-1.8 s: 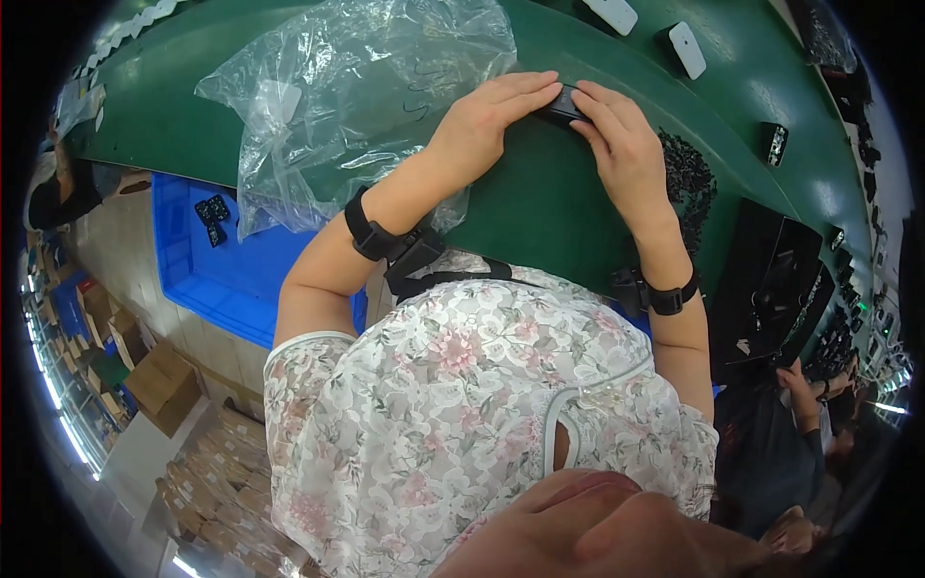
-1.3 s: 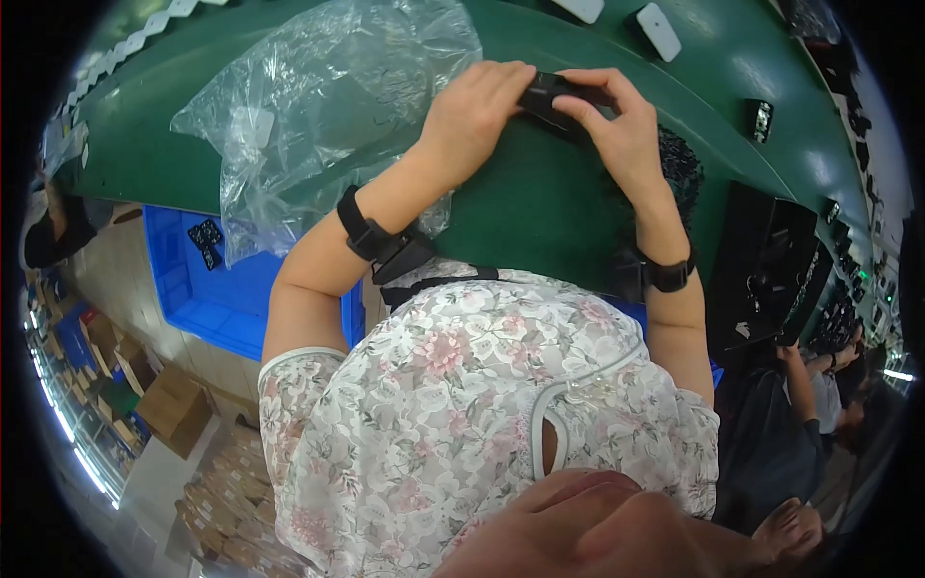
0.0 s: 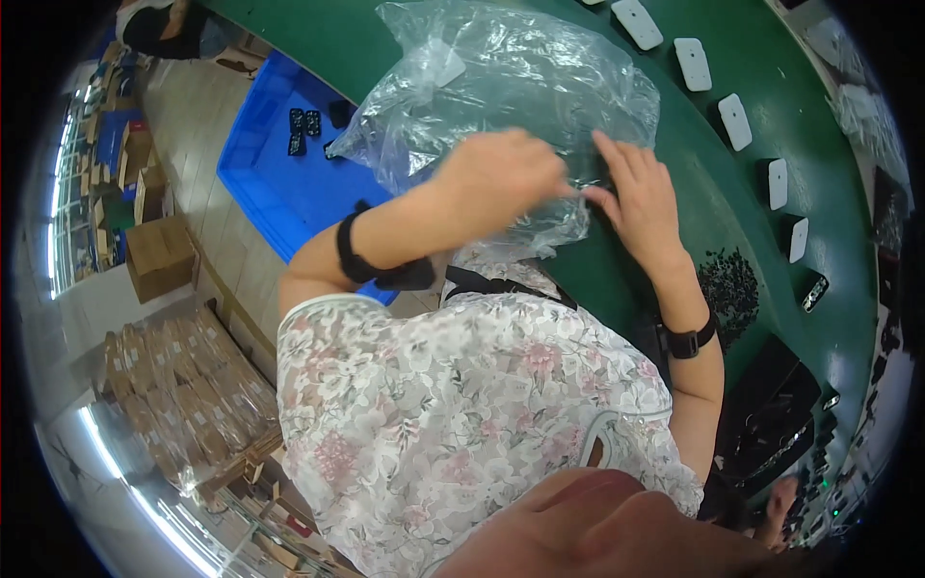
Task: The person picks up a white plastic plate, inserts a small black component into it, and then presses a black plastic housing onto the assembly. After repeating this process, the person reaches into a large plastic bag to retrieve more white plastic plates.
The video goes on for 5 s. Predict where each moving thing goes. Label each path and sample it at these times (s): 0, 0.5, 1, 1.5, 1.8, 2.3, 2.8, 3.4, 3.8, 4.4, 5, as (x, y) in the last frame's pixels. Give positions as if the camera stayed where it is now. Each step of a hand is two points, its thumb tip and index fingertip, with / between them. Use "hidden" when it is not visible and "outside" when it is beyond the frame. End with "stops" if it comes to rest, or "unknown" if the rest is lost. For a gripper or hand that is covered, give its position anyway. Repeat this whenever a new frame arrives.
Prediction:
empty clear plastic bag: (499, 104) (504, 107) (515, 100) (513, 90) (497, 66) (452, 249) (395, 123) hidden hidden hidden hidden
left hand: (556, 198)/(543, 179) (434, 77)/(445, 44) (461, 55)/(470, 39) (461, 37)/(459, 17) (486, 182)/(508, 157) (415, 264)/(422, 236) (363, 144)/(364, 129) (407, 48)/(410, 41) (427, 46)/(429, 36) (444, 65)/(451, 52) (412, 54)/(407, 46)
right hand: (599, 185)/(598, 139) (613, 120)/(621, 121) (620, 120)/(624, 114) (593, 110)/(595, 91) (609, 90)/(615, 84) (442, 263)/(419, 220) (488, 157)/(486, 125) (539, 194)/(524, 185) (534, 205)/(514, 193) (527, 207)/(510, 193) (530, 201)/(515, 187)

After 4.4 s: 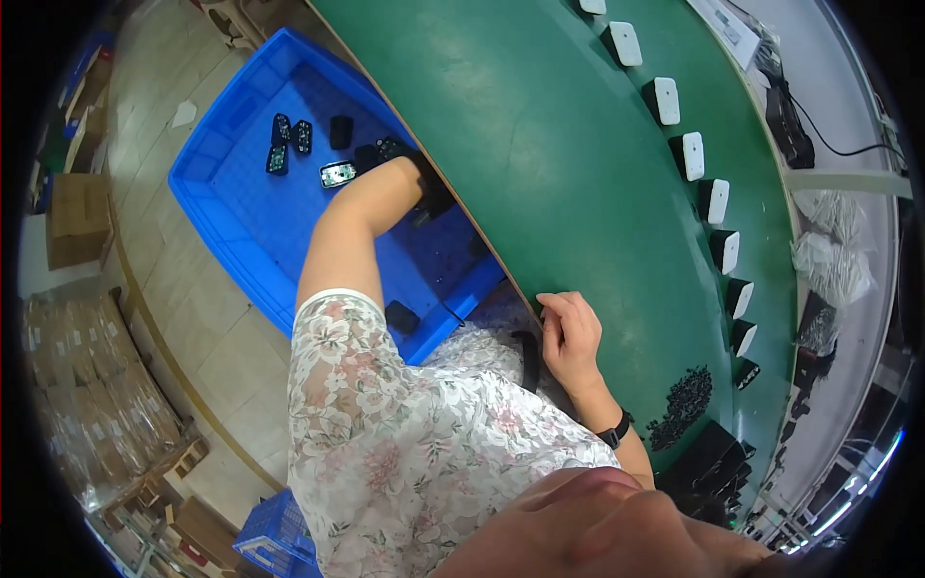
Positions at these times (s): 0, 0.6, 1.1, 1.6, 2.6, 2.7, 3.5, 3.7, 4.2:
white plastic plate: hidden hidden (336, 125) (639, 339) (668, 353) (678, 361) (692, 376) (698, 365) (698, 367)
left hand: (468, 116)/(480, 104) (445, 92)/(442, 81) (299, 97)/(294, 94) (640, 314)/(670, 300) (666, 348)/(671, 349) (673, 362)/(682, 359) (686, 371)/(695, 371) (688, 362)/(695, 356) (687, 371)/(689, 369)
right hand: (552, 309)/(546, 295) (557, 304)/(552, 290) (564, 297)/(560, 284) (639, 335)/(657, 311) (681, 388)/(686, 390) (690, 389)/(689, 387) (697, 385)/(701, 385) (692, 384)/(696, 385) (687, 375)/(689, 378)

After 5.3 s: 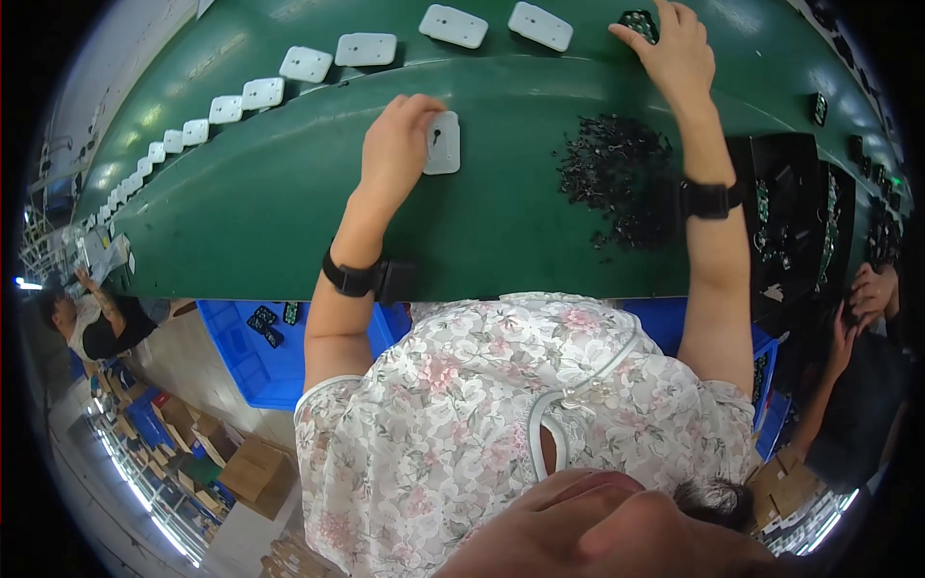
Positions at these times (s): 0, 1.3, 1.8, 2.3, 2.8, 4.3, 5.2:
white plastic plate: (439, 142) hidden (430, 137) (491, 134) (587, 40) (553, 32) (553, 32)
black plastic housing: (640, 29) (452, 141) (450, 103) (510, 81) (597, 26) hidden (394, 153)
left hand: (429, 110)/(438, 108) (412, 169)/(431, 129) (447, 139)/(433, 112) (498, 136)/(515, 139) (476, 132)/(489, 124) (424, 126)/(409, 57) (184, 242)/(147, 238)
right hand: (638, 18)/outside (472, 157)/(446, 128) (465, 107)/(455, 81) (517, 113)/(519, 70) (584, 34)/(575, 24) unknown

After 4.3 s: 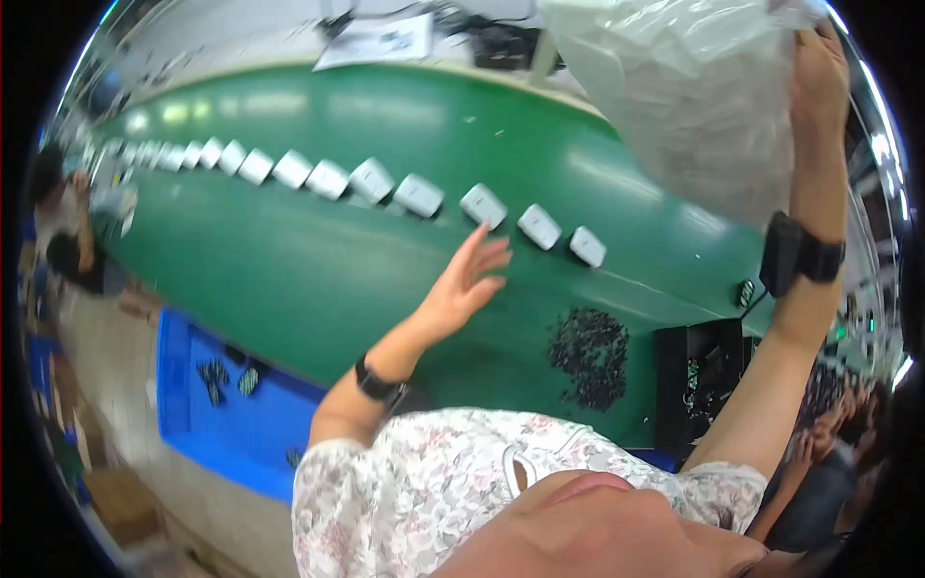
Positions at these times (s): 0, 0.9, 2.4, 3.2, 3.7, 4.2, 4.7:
clear bag full of white plates: (687, 101) (279, 285) (266, 288) (248, 295) (251, 295) (233, 298) (245, 291)
left hand: (489, 281)/(484, 226) (243, 251)/(212, 217) (329, 371)/(329, 371) (315, 323)/(309, 338) (318, 347)/(311, 362) (299, 300)/(293, 294) (317, 319)/(300, 322)
right hand: (788, 0)/(787, 3) (359, 292)/(356, 286) (301, 195)/(300, 180) (314, 290)/(300, 281) (295, 242)/(294, 224) (288, 259)/(268, 258) (277, 220)/(268, 205)

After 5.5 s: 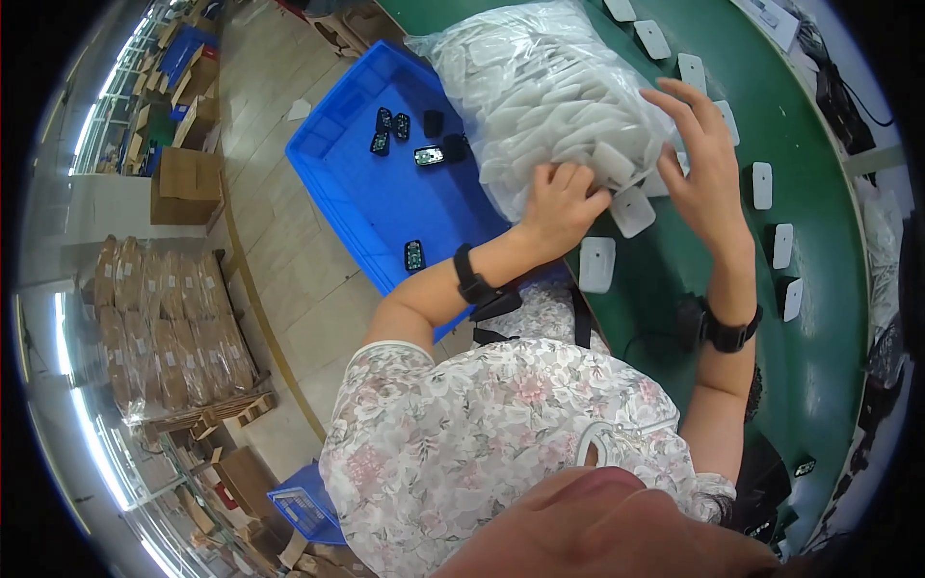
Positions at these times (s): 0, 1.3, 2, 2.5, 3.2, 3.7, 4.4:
clear bag full of white plates: (542, 101) (560, 128) (560, 128) (560, 128) (617, 163) (607, 160) (602, 141)
white plastic plate: (597, 264) (621, 279) (670, 276) (679, 311) stops
white plastic plate: (630, 208) (672, 247) (656, 257) stops
left hand: (592, 206)/(598, 199) (648, 220)/(663, 230) (606, 202)/(619, 213) (499, 238)/(510, 255) (574, 159)/(599, 146) (469, 163)/(481, 167) (606, 203)/(611, 182)
right hand: (668, 137)/(646, 102) (603, 334)/(581, 308) (640, 319)/(624, 289) (605, 247)/(584, 205) (640, 203)/(628, 177) (635, 165)/(634, 147) (652, 191)/(635, 167)

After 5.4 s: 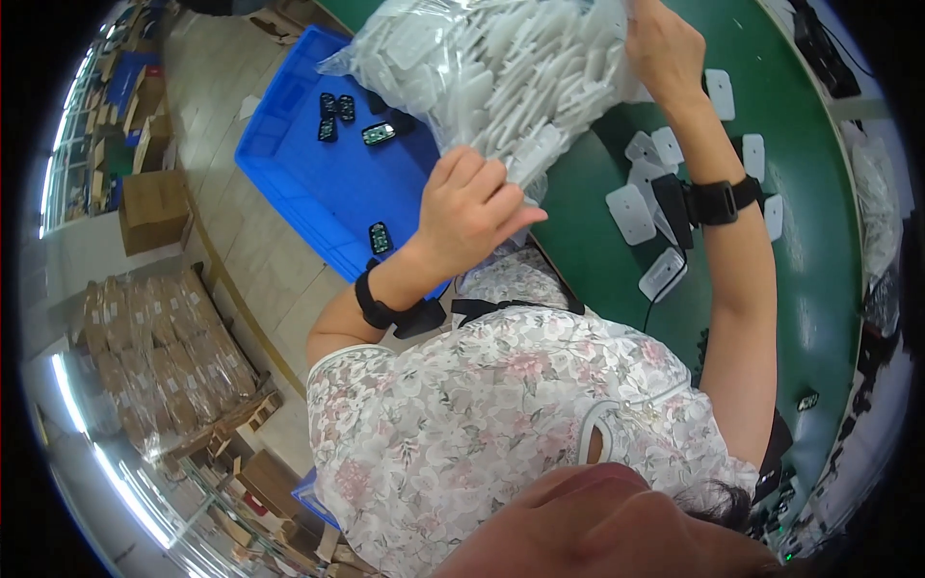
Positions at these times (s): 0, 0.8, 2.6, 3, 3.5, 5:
white plastic plate: (662, 273) (662, 273) (711, 345) (725, 315) (755, 344) (733, 319)
left hand: (534, 214)/(503, 204) (559, 178)/(566, 162) (689, 322)/(719, 307) (713, 297)/(723, 289) (741, 327)/(748, 320) (709, 322)/(732, 330)
right hand: (640, 11)/outside (537, 114)/(501, 80) (692, 342)/(732, 324) (706, 390)/(732, 390) (725, 374)/(742, 374) (724, 336)/(736, 322)

